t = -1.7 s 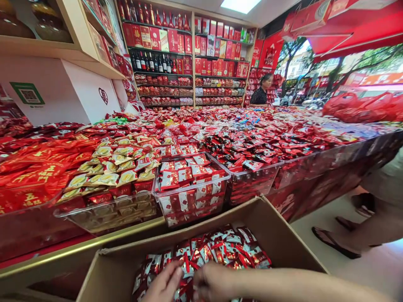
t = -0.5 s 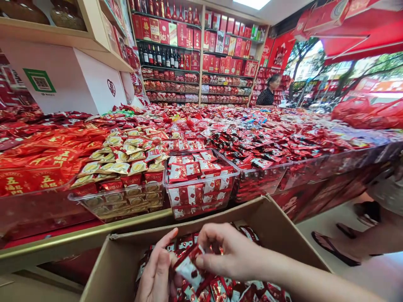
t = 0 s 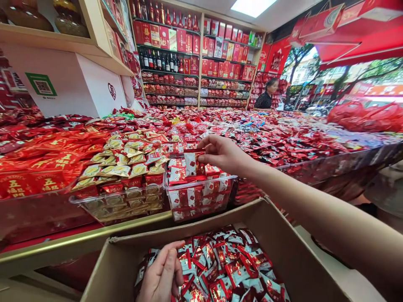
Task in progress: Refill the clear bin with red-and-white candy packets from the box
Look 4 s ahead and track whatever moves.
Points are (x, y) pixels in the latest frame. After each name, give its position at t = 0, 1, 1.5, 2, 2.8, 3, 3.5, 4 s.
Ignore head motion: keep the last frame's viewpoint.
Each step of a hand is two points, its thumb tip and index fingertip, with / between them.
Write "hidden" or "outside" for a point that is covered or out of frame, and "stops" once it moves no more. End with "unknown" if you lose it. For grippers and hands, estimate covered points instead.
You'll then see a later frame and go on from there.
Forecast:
right hand: (198, 159)/(199, 151) (188, 147)/(188, 147) (186, 151)/(187, 152) outside/(209, 296) (198, 272)/(194, 252) (194, 283)/(193, 256) outside/(180, 296) (185, 297)/(187, 289)

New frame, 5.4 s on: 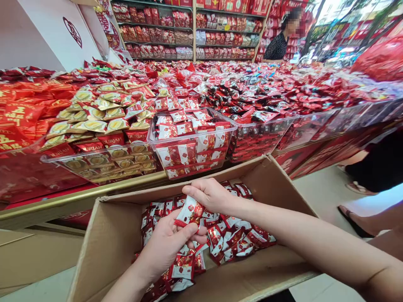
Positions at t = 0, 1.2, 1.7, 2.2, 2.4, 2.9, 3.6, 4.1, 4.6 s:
red-and-white candy packet: (190, 213) (174, 198) hidden hidden hidden hidden hidden hidden hidden
red-and-white candy packet: hidden hidden hidden hidden hidden hidden (228, 221) (197, 225) (193, 215)
right hand: (184, 190)/(200, 200) (178, 211)/(181, 213) (190, 105)/(191, 105) (197, 116)/(194, 117) (193, 108)/(191, 108) (239, 206)/(235, 209) (234, 231)/(231, 219) (195, 218)/(209, 223) (193, 220)/(199, 216)

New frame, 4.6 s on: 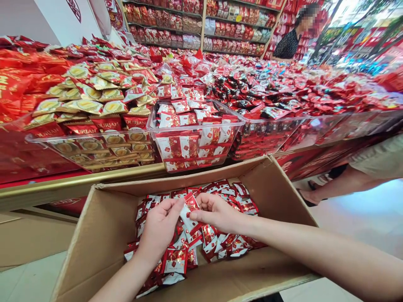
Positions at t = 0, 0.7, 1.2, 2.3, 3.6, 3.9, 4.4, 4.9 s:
red-and-white candy packet: (190, 211) (191, 207) (198, 208) hidden hidden hidden hidden hidden
red-and-white candy packet: hidden hidden hidden hidden (202, 217) (194, 213) (186, 208) (189, 208)
left hand: (184, 201)/(187, 206) (203, 218)/(201, 236) unknown
right hand: (190, 216)/(196, 212) (182, 198)/(193, 206) (193, 190)/(196, 195) (181, 125)/(179, 126) (208, 224)/(208, 222) (192, 193)/(202, 208) (188, 186)/(199, 202) (187, 185)/(201, 198)

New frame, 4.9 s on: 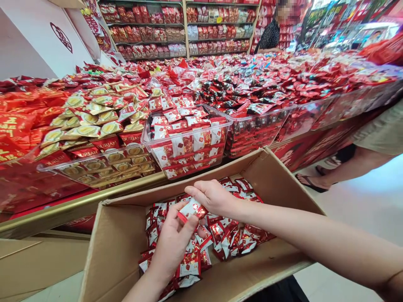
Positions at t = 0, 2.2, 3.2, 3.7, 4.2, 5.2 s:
red-and-white candy packet: hidden hidden (230, 212) (205, 233) (202, 218) (192, 216)
right hand: (186, 189)/(202, 200) (154, 118)/(156, 118) (231, 211)/(234, 209) (190, 219)/(208, 221) (194, 203)/(205, 209) (197, 201)/(208, 211)

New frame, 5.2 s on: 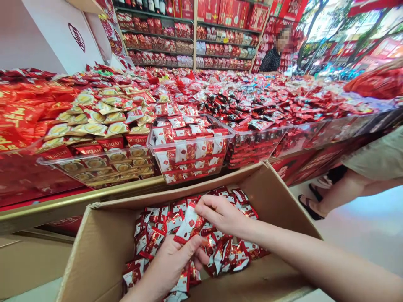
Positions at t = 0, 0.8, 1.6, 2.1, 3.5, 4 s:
red-and-white candy packet: (190, 224) (156, 129) (167, 133) (177, 131) hidden hidden
left hand: (202, 236)/(208, 251) (208, 252)/(206, 249) (193, 228)/(195, 223) (201, 231)/(201, 230) (182, 232)/(187, 233) (178, 226)/(180, 219)
right hand: (195, 208)/(206, 220) (166, 118)/(162, 121) (174, 139)/(171, 134) (182, 133)/(176, 135) (208, 205)/(201, 211) (199, 263)/(191, 235)

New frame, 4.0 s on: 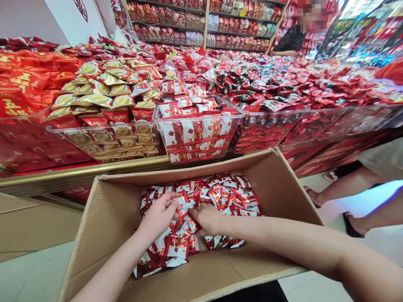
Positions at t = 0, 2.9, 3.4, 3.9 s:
right hand: (197, 236)/(191, 213) (155, 156)/(157, 160) unknown

